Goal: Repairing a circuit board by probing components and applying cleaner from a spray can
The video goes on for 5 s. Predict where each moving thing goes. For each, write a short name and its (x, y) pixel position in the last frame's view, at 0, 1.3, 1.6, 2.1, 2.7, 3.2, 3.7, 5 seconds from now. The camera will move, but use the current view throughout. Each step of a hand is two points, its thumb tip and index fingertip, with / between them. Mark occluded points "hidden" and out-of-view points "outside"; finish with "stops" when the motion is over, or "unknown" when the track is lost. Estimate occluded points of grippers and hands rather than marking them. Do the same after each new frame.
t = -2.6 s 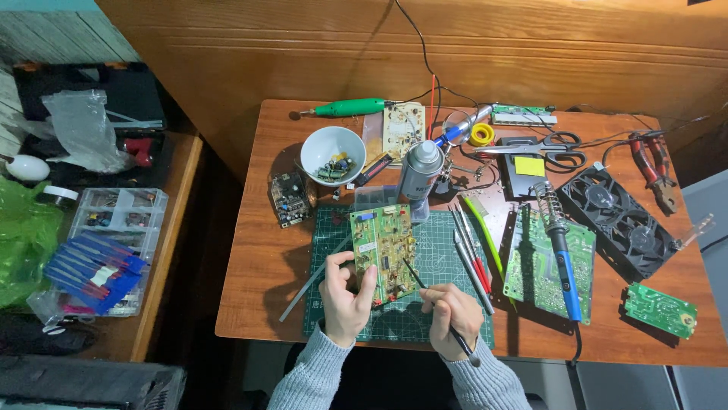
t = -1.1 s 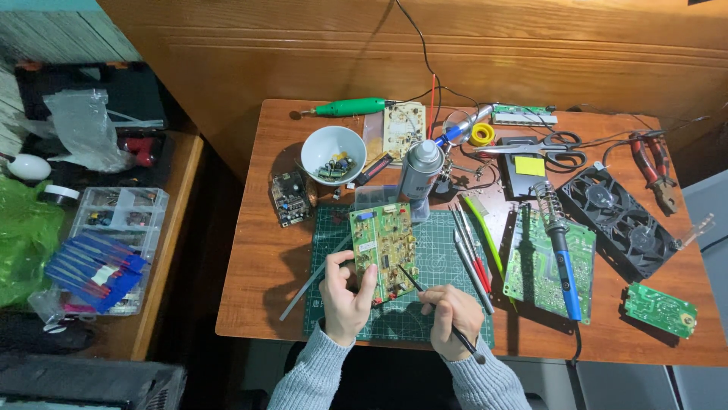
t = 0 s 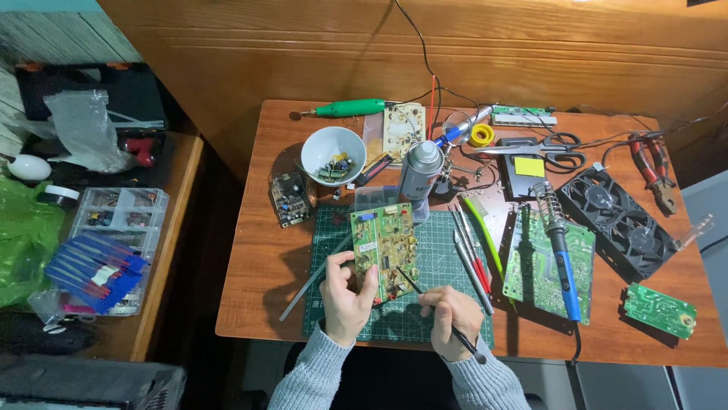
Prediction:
thin black brush: (440, 314) (439, 313) (440, 315) (439, 313) (440, 314) (449, 316) (452, 316) (465, 321)
left hand: (374, 267)/(358, 260) (374, 268)/(357, 260) (374, 267)/(357, 260) (375, 268)/(358, 260) (376, 268)/(358, 259) (375, 270)/(358, 261) (376, 272)/(359, 263) (352, 263)/(354, 243)
right hand: (447, 302)/(421, 304) (443, 301)/(420, 304) (447, 306)/(422, 311) (448, 301)/(421, 299) (450, 301)/(422, 303) (461, 304)/(430, 301) (463, 300)/(433, 302) (493, 328)/(450, 303)

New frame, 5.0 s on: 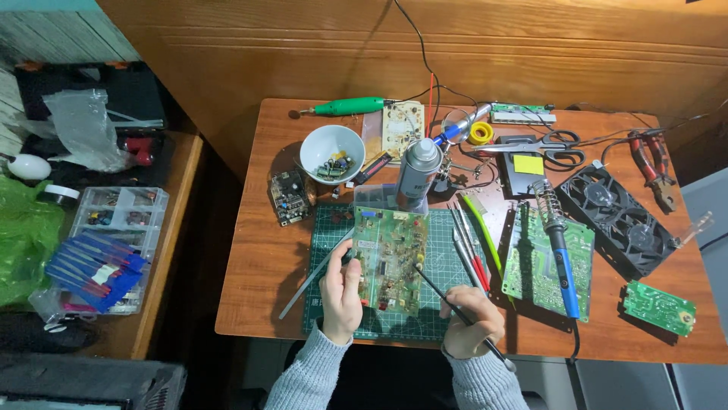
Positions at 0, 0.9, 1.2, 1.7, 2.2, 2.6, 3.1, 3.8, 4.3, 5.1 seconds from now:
thin black brush: (464, 318) (461, 318) (456, 316) (455, 318) (456, 319) (456, 318) (457, 316) (449, 324) (452, 327) (443, 315)
right hand: (491, 324)/(450, 300) (485, 323)/(446, 303) (477, 314)/(440, 303) (474, 314)/(436, 308) (475, 312)/(436, 311) (474, 312)/(436, 312) (478, 306)/(438, 309) (465, 321)/(432, 318) (477, 331)/(433, 320) (452, 304)/(423, 304)

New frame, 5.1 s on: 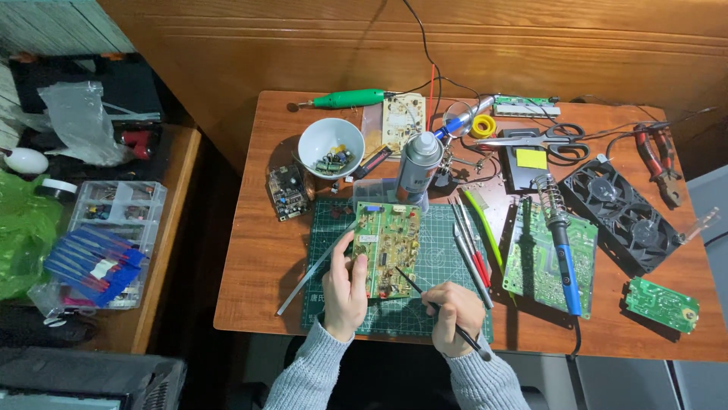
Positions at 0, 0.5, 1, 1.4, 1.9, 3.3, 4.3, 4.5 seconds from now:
thin black brush: (442, 312) (445, 311) (448, 311) (445, 311) (468, 306) (452, 284) (448, 286) (456, 293)
right hand: (452, 301)/(423, 301) (460, 299)/(428, 302) (463, 299)/(431, 302) (456, 299)/(425, 304) (459, 285)/(444, 298) (446, 277)/(433, 274) (447, 280)/(427, 278) (456, 286)/(432, 287)

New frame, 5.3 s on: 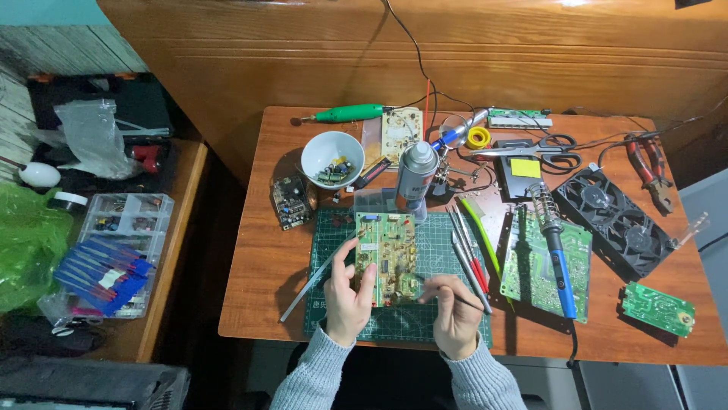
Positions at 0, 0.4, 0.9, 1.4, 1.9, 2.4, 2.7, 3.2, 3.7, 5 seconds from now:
left hand: (369, 265)/(355, 240) (369, 265)/(356, 240) (364, 263)/(355, 240) (361, 264)/(352, 240) (356, 263)/(352, 240) (357, 263)/(361, 244) (357, 264)/(365, 249) (362, 264)/(367, 257) stops
right hand: (446, 288)/(425, 284) (453, 286)/(436, 271) (451, 289)/(428, 292) (457, 292)/(433, 294) (447, 290)/(426, 294) (437, 289)/(416, 290) (441, 290)/(419, 292) (446, 292)/(423, 300) (445, 288)/(423, 296) (444, 293)/(423, 292)

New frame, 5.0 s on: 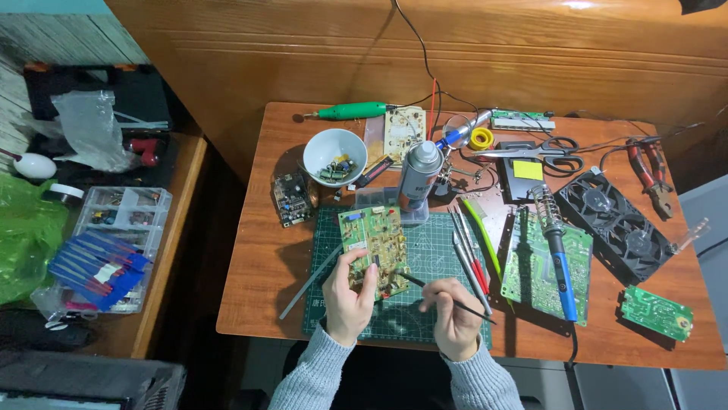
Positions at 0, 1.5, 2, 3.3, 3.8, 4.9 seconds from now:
thin black brush: (446, 297) (439, 295) (449, 296) (444, 292) (453, 279) (448, 276)
right hand: (446, 293)/(424, 292) (439, 290)/(416, 287) (454, 287)/(430, 293) (443, 288)/(421, 284) (452, 279)/(440, 272) (430, 283)/(456, 275)

